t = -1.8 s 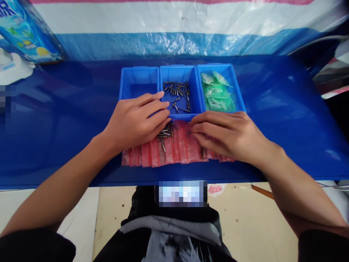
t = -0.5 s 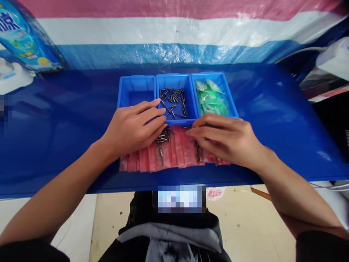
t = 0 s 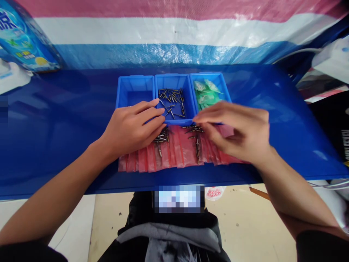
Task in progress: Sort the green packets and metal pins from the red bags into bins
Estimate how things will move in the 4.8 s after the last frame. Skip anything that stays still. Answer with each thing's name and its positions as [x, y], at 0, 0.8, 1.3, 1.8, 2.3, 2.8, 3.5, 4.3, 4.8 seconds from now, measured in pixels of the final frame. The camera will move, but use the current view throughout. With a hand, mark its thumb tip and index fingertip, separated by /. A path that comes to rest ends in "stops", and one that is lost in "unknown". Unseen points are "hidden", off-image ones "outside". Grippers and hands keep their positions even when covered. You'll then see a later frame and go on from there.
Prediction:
right hand: [204, 125]/[196, 126] [192, 135]/[193, 137] [200, 130]/[190, 113] [196, 140]/[189, 140] [197, 131]/[193, 132] [199, 131]/[187, 122] [210, 129]/[195, 130] [199, 138]/[191, 140] [195, 142]/[197, 138]

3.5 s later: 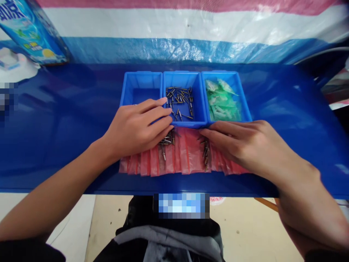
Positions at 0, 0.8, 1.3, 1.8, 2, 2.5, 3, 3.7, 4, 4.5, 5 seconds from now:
metal pin: hidden hidden hidden hidden hidden [174, 133] [181, 139] hidden hidden hidden hidden
right hand: [222, 135]/[204, 133] [208, 143]/[199, 144] [206, 148]/[208, 144] [193, 153]/[183, 151] [186, 149]/[173, 143] [189, 138]/[176, 138] [192, 134]/[183, 139] [183, 151]/[173, 148] [187, 148]/[178, 147] [197, 131]/[182, 118] [173, 175]/[162, 160]

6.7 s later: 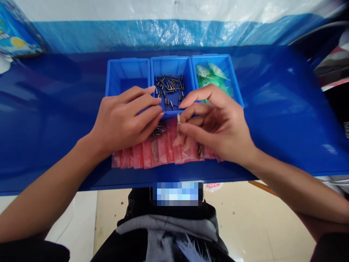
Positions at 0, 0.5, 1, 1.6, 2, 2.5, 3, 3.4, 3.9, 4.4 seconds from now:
metal pin: [178, 122] [187, 111] hidden hidden hidden hidden hidden hidden hidden hidden
metal pin: hidden hidden hidden [160, 135] [176, 121] hidden hidden hidden hidden hidden
right hand: [180, 130]/[181, 112] [195, 124]/[180, 70] [189, 125]/[177, 136] [173, 140]/[166, 139] [185, 118]/[184, 121] [182, 134]/[169, 138] [171, 143]/[165, 141] [177, 126]/[175, 129] [176, 139]/[163, 139] [170, 145]/[159, 140]

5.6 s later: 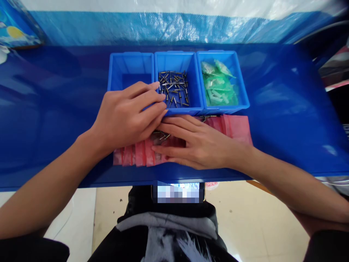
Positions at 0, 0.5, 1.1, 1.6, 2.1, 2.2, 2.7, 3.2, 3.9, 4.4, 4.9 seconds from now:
metal pin: hidden [165, 129] [188, 106] hidden hidden hidden hidden hidden hidden hidden hidden
metal pin: hidden hidden hidden hidden hidden hidden hidden hidden [170, 135] [173, 128] [179, 117]
right hand: [168, 158]/[156, 148] [178, 141]/[168, 135] [191, 104]/[195, 105] [172, 153]/[164, 150] [171, 149]/[165, 144] [170, 150]/[166, 145] [172, 148]/[166, 147] [170, 143]/[165, 144] [202, 106]/[194, 94] [175, 142]/[166, 140] [188, 122]/[190, 117]

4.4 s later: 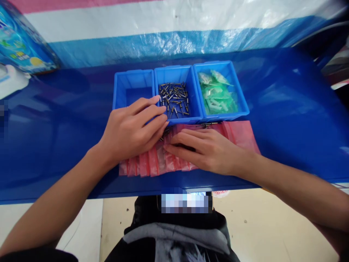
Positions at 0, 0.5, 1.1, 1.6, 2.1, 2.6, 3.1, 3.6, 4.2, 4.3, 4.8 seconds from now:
metal pin: [175, 137] [179, 128] hidden hidden hidden hidden hidden hidden hidden hidden hidden
metal pin: hidden hidden hidden hidden hidden hidden [169, 142] [172, 137] [176, 130] [182, 122] hidden
right hand: [177, 150]/[169, 148] [188, 131]/[189, 127] [189, 141]/[173, 140] [168, 167]/[162, 144] [175, 150]/[167, 148] [175, 151]/[171, 152] [198, 115]/[186, 109] [177, 147]/[168, 145] [181, 139]/[173, 129] [187, 132]/[185, 114] [183, 147]/[172, 149]

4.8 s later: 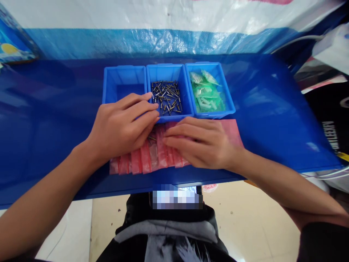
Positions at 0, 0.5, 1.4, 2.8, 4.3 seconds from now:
metal pin: hidden [149, 138] [179, 84] hidden hidden
left hand: [155, 121]/[160, 118] [148, 107]/[159, 105] [150, 107]/[160, 109] [152, 110]/[160, 110] [141, 99]/[156, 89]
right hand: [175, 145]/[164, 147] [164, 154]/[157, 148] [187, 122]/[172, 100] [163, 152]/[153, 149] [173, 138]/[162, 134]

